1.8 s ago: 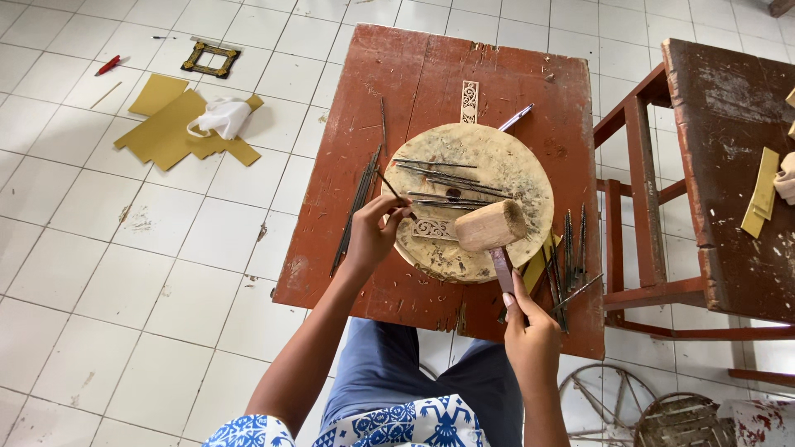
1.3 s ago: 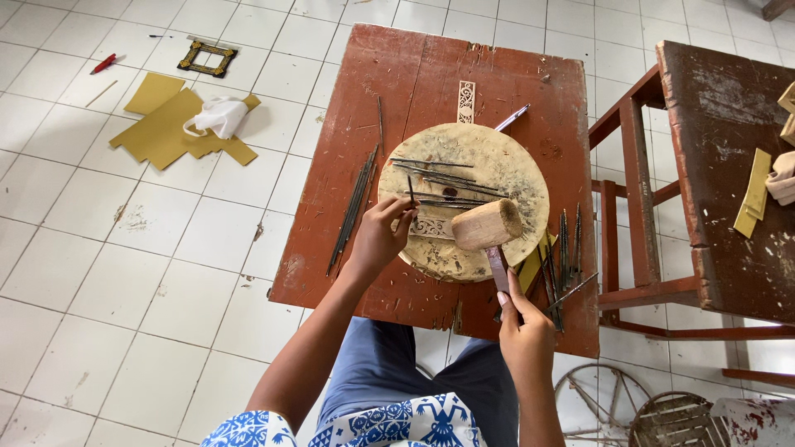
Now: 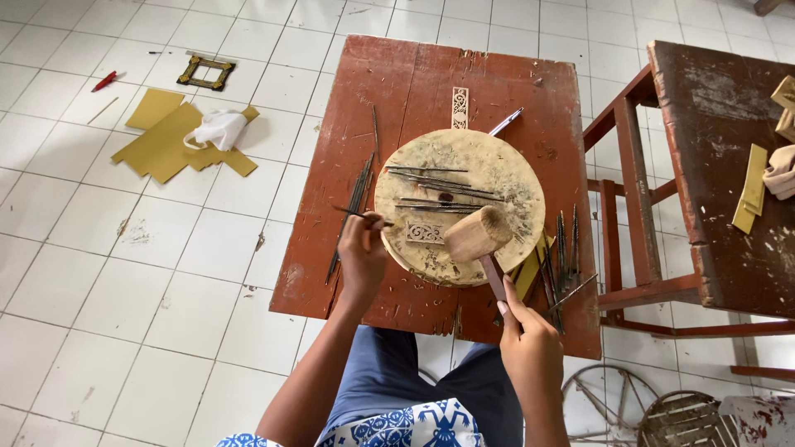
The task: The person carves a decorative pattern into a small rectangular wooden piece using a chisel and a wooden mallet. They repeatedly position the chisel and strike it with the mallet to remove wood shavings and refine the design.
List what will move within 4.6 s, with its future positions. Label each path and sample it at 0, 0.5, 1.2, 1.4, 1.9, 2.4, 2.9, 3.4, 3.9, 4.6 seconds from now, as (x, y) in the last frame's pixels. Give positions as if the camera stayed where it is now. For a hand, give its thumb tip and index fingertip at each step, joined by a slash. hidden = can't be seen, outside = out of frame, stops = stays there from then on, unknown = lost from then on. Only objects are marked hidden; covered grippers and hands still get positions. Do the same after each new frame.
wooden mallet: (482, 243) (482, 248) (485, 250) (485, 250) (486, 250) (487, 249) (487, 250) (485, 251) (485, 251) (463, 246)
thin metal chisel: (364, 216) (429, 206) stops
thin metal chisel: hidden hidden hidden hidden hidden (434, 183) (415, 176) (344, 192) (384, 208) (342, 213)
left hand: (379, 225)/(381, 221) (424, 207)/(432, 210) (425, 196)/(431, 199) (429, 202)/(431, 188) (414, 190)/(422, 191) (419, 192)/(422, 192) (390, 172)/(414, 172) (382, 227)/(374, 221) (401, 226)/(400, 222) (378, 228)/(378, 223)
right hand: (503, 311)/(506, 282) (496, 316)/(505, 287) (494, 318)/(505, 289) (495, 318)/(505, 288) (494, 318)/(504, 288) (495, 318)/(505, 289) (495, 320)/(505, 289) (496, 320)/(504, 290) (493, 318)/(503, 290) (487, 313)/(490, 280)

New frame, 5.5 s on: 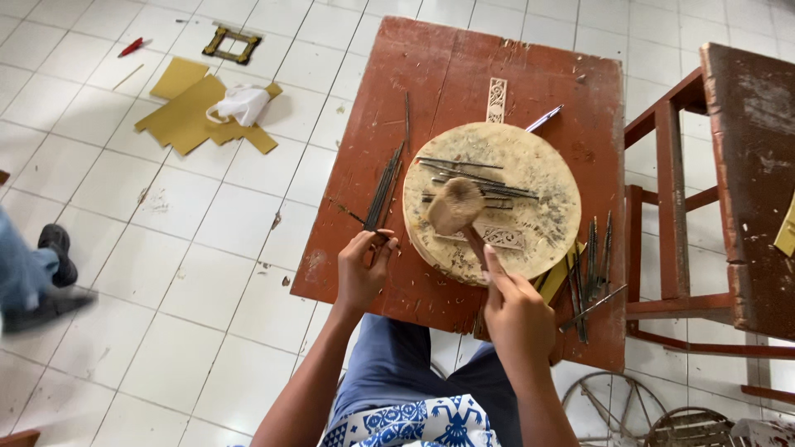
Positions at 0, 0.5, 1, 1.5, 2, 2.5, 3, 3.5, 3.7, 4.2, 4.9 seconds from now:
wooden mallet: (461, 217) (461, 214) (485, 219) (487, 235) stops
thin metal chisel: (368, 226) (368, 228) (372, 228) (370, 224) (409, 210) (420, 200) (421, 197) (422, 202) (411, 196) (419, 199) (420, 201)
left hand: (394, 241)/(394, 238) (397, 247)/(392, 256) (402, 248)/(400, 254) (401, 246)/(397, 256) (425, 224)/(422, 219) (436, 215)/(433, 219) (437, 214)/(433, 216) (436, 215)/(436, 214) (432, 213)/(433, 203) (438, 215)/(432, 216) (439, 215)/(429, 219)
right hand: (489, 281)/(494, 247) (492, 280)/(492, 246) (520, 291)/(516, 256) (518, 305)/(515, 273) stops

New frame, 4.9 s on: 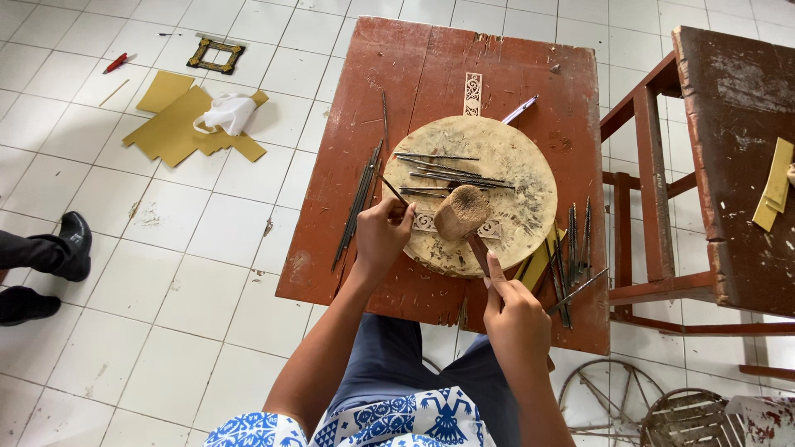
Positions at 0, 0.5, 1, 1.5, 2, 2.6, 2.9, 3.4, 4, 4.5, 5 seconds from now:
wooden mallet: (466, 223) (469, 169) (423, 166) (428, 157) (432, 153) (447, 151) (473, 153) (478, 167) (478, 173) (470, 174) (459, 180)
thin metal chisel: (396, 195) (398, 198) (408, 203) (412, 198) (415, 199) (408, 194) (402, 195) (399, 190) (398, 188) (398, 191) (393, 215)
right hand: (491, 289)/(492, 256) (512, 251)/(504, 212) (497, 227)/(470, 196) (502, 219)/(474, 185) (509, 218)/(478, 184) (509, 224)/(496, 181) (527, 232)/(522, 188) (523, 242)/(523, 202) (525, 242)/(514, 205) (514, 241)/(505, 205) (504, 244)/(495, 208)

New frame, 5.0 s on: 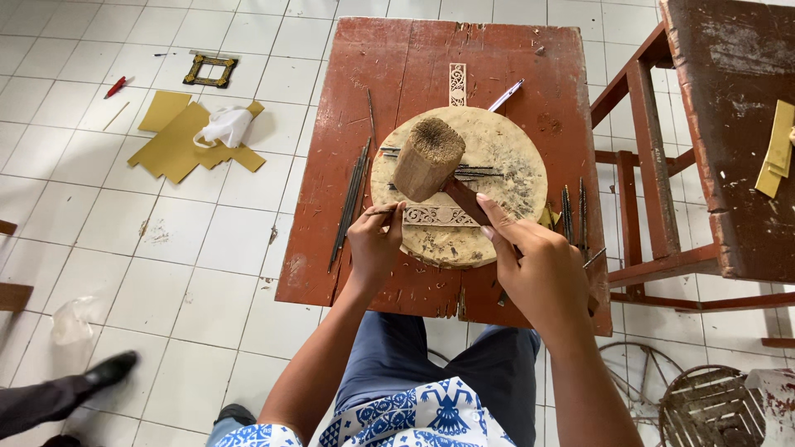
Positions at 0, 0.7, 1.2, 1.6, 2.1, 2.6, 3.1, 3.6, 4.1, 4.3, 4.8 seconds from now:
wooden mallet: (437, 171) (421, 139) (412, 147) (462, 145) (474, 158) (463, 162) (415, 153) (431, 148) (502, 127) (494, 135) (486, 143)
thin metal chisel: (381, 212) (398, 190) (399, 195) (373, 211) (389, 187) (385, 186) (403, 199) (408, 194) (392, 176) (397, 180) (390, 180)
left hand: (403, 204)/(402, 204) (409, 195)/(401, 208) (407, 194)/(403, 204) (384, 207)/(380, 200) (406, 195)/(404, 189) (404, 195)/(401, 189) (407, 197)/(406, 193) (414, 200)/(410, 197) (410, 193)/(410, 188) stops
right hand: (488, 231)/(476, 197) (485, 211)/(466, 175) (488, 215)/(460, 179) (520, 221)/(505, 183) (524, 228)/(513, 193) (514, 229)/(504, 193) (486, 213)/(465, 184) (504, 205)/(481, 175) (551, 214)/(544, 178) (543, 216)/(534, 179) (535, 220)/(527, 180)

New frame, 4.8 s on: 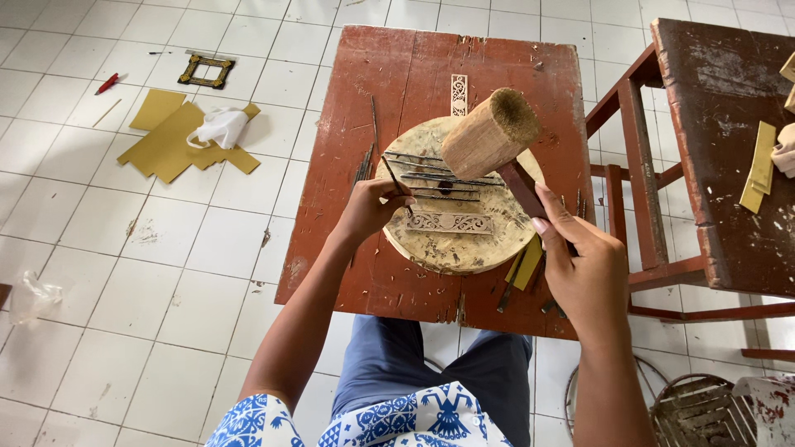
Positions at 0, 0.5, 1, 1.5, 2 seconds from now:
wooden mallet: (498, 149) (433, 171) (436, 142) (506, 134) (506, 143)
thin metal chisel: (396, 184) (408, 206) (410, 194) (403, 178) (403, 184)
right hand: (544, 224)/(537, 186) (500, 221)/(478, 194) (506, 212)/(484, 177) (557, 216)/(548, 181) (554, 219)/(548, 187)

